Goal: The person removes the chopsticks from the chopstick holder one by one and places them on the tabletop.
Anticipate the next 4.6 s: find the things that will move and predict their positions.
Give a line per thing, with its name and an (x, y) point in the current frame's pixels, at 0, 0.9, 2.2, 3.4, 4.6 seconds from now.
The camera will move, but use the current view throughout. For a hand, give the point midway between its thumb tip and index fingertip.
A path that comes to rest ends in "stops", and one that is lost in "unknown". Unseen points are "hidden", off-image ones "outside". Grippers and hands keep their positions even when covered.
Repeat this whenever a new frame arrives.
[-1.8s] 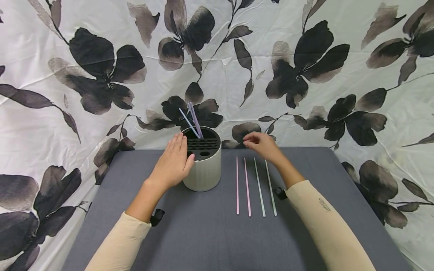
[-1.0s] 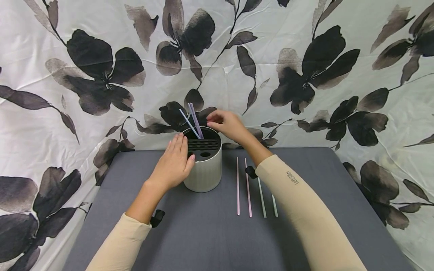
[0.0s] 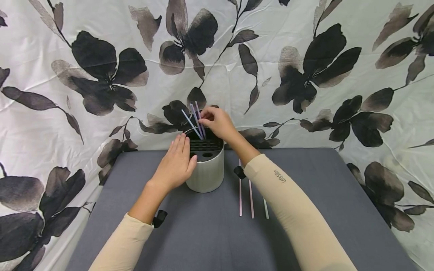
purple chopstick: (201, 120) (226, 106) (286, 152) (286, 187) (286, 192)
right hand: (204, 119) (233, 95) (296, 136) (289, 170) (289, 172)

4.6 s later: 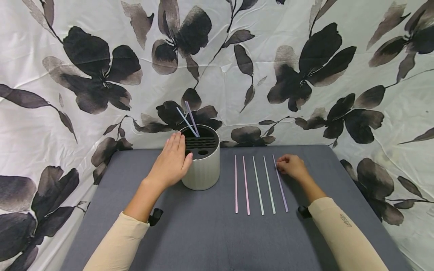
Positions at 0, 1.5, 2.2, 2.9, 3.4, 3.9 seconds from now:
purple chopstick: (280, 183) (284, 215) stops
purple chopstick: (193, 119) (193, 119) (191, 123) (195, 120) (203, 111) (217, 100)
right hand: (282, 164) (217, 127) (196, 123) (199, 120) (209, 106) (226, 91)

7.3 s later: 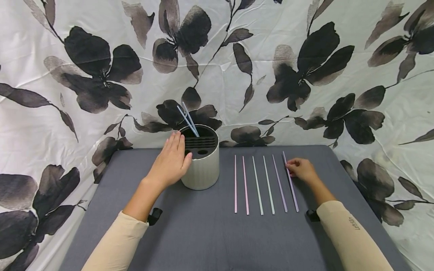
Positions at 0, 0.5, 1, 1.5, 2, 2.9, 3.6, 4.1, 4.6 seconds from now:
purple chopstick: (290, 181) (291, 199) (290, 207) stops
light blue chopstick: (191, 119) (191, 119) (191, 119) (191, 119) (191, 119) (191, 119) (189, 127) (191, 122) (205, 113)
right hand: (292, 165) (294, 182) (294, 184) (274, 168) (246, 145) (202, 124) (190, 127) (192, 120) (207, 102)

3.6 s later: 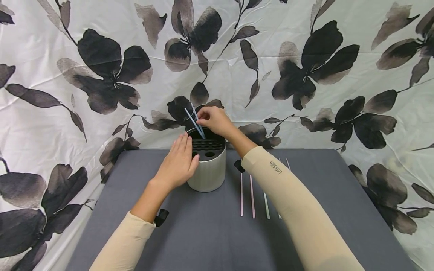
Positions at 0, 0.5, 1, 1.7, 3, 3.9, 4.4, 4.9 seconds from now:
light blue chopstick: (198, 121) (202, 117) (216, 107) (256, 92) (309, 152) (309, 172) (308, 178) (310, 182)
right hand: (202, 121) (204, 114) (220, 97) (265, 79) (310, 137) (306, 156) (304, 162) (305, 163)

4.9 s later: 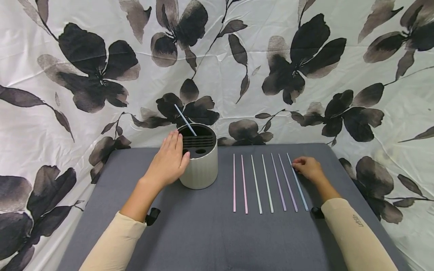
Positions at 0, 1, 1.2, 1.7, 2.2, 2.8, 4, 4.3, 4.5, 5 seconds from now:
light blue chopstick: (186, 120) (186, 120) (186, 120) (186, 120) (186, 120) (185, 119) (205, 103) (220, 93) (232, 90) (267, 114)
right hand: (299, 164) (267, 146) (257, 139) (227, 121) (201, 113) (189, 119) (210, 95) (229, 81) (242, 75) (276, 101)

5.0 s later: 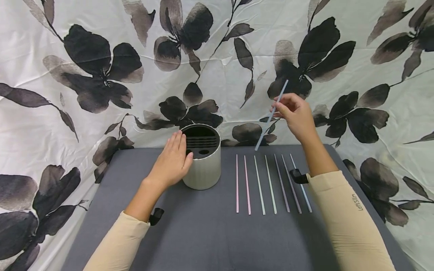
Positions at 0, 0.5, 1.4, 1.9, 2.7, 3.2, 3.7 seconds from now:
light blue chopstick: (271, 115) (295, 141) (316, 174) (315, 182) (311, 185) stops
right hand: (281, 102) (302, 125) (318, 157) (315, 164) (311, 167) (312, 163) (317, 153)

